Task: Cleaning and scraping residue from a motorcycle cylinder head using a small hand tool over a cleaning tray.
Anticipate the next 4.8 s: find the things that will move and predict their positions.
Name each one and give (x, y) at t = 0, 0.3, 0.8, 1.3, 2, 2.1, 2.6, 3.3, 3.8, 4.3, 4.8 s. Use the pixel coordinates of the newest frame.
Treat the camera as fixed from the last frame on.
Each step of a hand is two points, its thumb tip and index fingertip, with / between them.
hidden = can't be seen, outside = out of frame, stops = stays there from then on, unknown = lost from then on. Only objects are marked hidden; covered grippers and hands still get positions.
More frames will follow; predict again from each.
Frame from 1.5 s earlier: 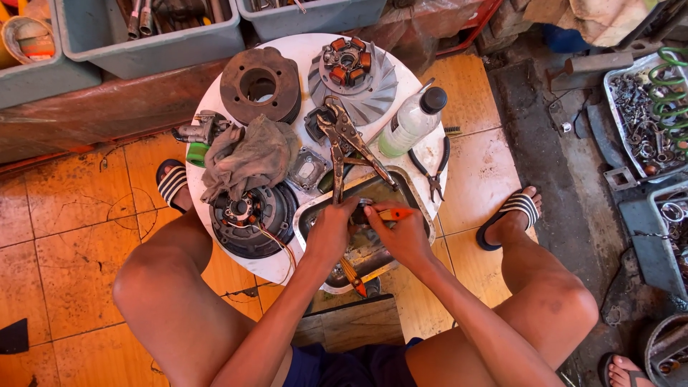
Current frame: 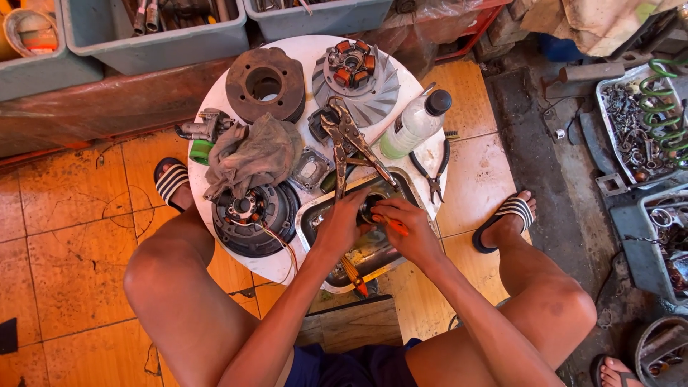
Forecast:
orange-handled scraper knife: (392, 224) (393, 228) (395, 227) (393, 217) (390, 227) (394, 228) (395, 217) (397, 222) (397, 219) (406, 213) (410, 216)
left hand: (373, 226)/(372, 186) (372, 228)/(369, 187) (370, 223)/(365, 186) (375, 225)/(364, 191) (372, 223)/(375, 188) (373, 220)/(376, 186) (373, 221)/(373, 189) (375, 225)/(369, 193) (374, 226)/(371, 196) stops
right hand: (381, 217)/(370, 212) (377, 216)/(367, 209) (384, 217)/(367, 212) (373, 212)/(372, 208) (371, 214)/(368, 211) (373, 213)/(369, 208) (379, 206)/(389, 212) (378, 203)/(384, 225) (381, 203)/(388, 224) (387, 200)/(386, 226) (396, 212)/(397, 237)

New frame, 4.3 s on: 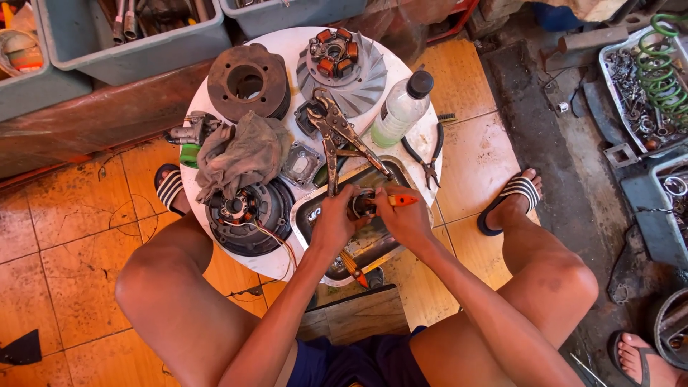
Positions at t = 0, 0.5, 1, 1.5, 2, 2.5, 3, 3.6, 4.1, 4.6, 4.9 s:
orange-handled scraper knife: (397, 200) (402, 203) (381, 219) (385, 218) (373, 228) (397, 214) (376, 222) (396, 212) (397, 206) (401, 202) (385, 213)
right hand: (377, 188)/(378, 214) (387, 199)/(389, 225) (372, 203)/(380, 220) (370, 201)/(374, 224) (359, 213)/(373, 221) (378, 193)/(373, 217) (361, 210)/(375, 221) (377, 195)/(377, 221) (379, 194)/(376, 219) (384, 196)/(383, 221) (378, 197)/(381, 215)

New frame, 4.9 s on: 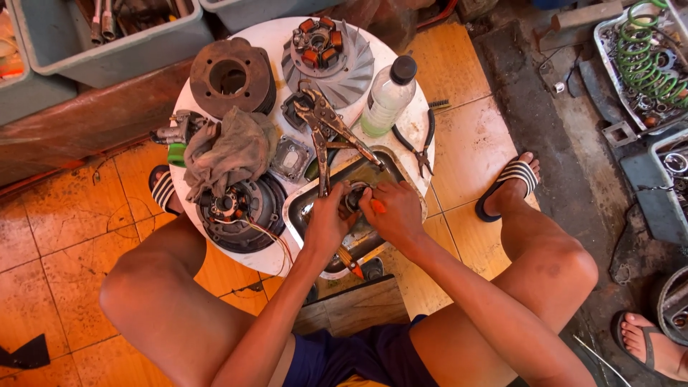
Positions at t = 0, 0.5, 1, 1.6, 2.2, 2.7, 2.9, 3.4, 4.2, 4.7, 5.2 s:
orange-handled scraper knife: (376, 205) (378, 217) (373, 204) (379, 198) (395, 200) (398, 205) (393, 210) (395, 200) (381, 208) (394, 186) (392, 193)
right hand: (368, 190)/(372, 207) (358, 196)/(370, 212) (359, 195)/(370, 211) (372, 186)/(383, 207) (384, 184)/(388, 209) (378, 183)/(383, 208) (376, 187)/(383, 210) (374, 184)/(384, 208) (367, 189)/(373, 203) (384, 178)/(388, 199) (376, 187)/(376, 207)

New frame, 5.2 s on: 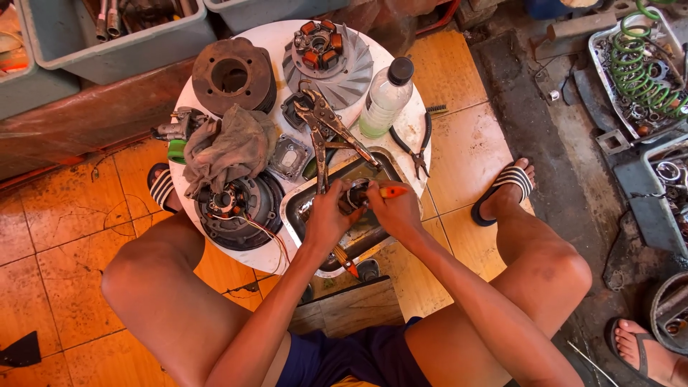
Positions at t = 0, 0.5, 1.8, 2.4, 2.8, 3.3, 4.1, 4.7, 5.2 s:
orange-handled scraper knife: (388, 192) (376, 210) (385, 195) (373, 204) (387, 192) (387, 187) (376, 198) (372, 216) (387, 190)
right hand: (372, 186)/(372, 206) (357, 192)/(367, 208) (375, 186)/(379, 211) (359, 193)/(370, 212) (375, 189)/(378, 214) (378, 186)/(392, 207) (364, 187)/(376, 208) (354, 201)/(369, 207) (372, 187)/(378, 211)

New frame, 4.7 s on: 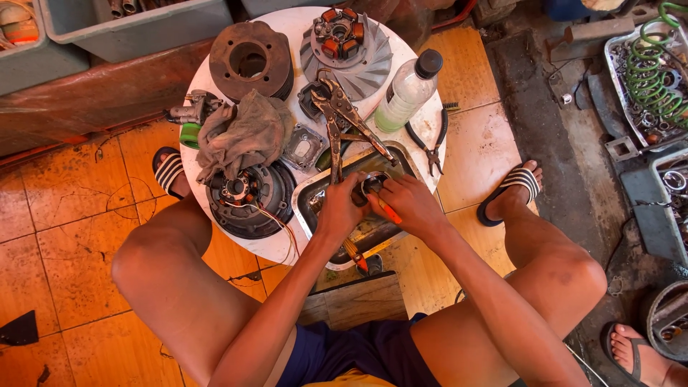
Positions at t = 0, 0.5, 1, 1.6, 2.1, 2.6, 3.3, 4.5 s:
orange-handled scraper knife: (387, 210) (403, 184) (399, 195) (398, 187) (412, 186) (410, 185) (403, 185) (404, 184)
left hand: (375, 202)/(367, 176) (377, 201)/(365, 178) (380, 200)/(365, 177) (384, 206)/(368, 184) (383, 200)/(366, 192) (386, 197)/(376, 160) (391, 196)/(383, 158) (390, 195)/(374, 160)
right hand: (370, 194)/(385, 201) (388, 181)/(392, 206) (386, 176)/(393, 193) (386, 182)/(391, 202) (395, 167)/(399, 191) (399, 165)/(396, 188) (389, 170)/(395, 189) (394, 171)/(395, 194)

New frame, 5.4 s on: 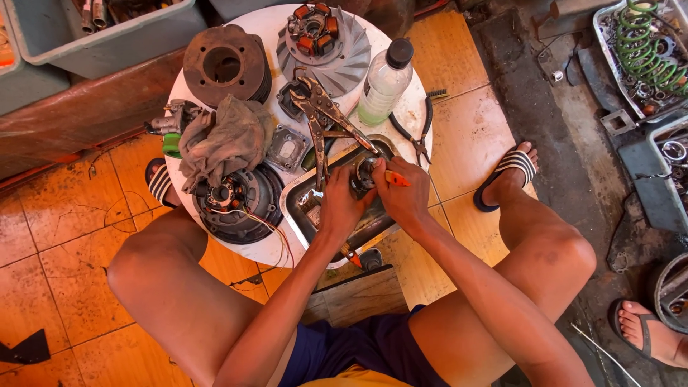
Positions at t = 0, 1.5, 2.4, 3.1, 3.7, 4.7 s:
orange-handled scraper knife: (394, 178) (392, 177) (387, 176) (405, 168) (401, 170) (395, 176)
left hand: (373, 189)/(356, 170) (375, 187)/(363, 155) (371, 188)/(359, 159) (379, 190)/(360, 171) stops
right hand: (382, 159)/(380, 179) (377, 164)/(386, 186) (372, 163)/(378, 183) (396, 154)/(395, 178) (392, 159)/(391, 180) (387, 158)/(388, 180)

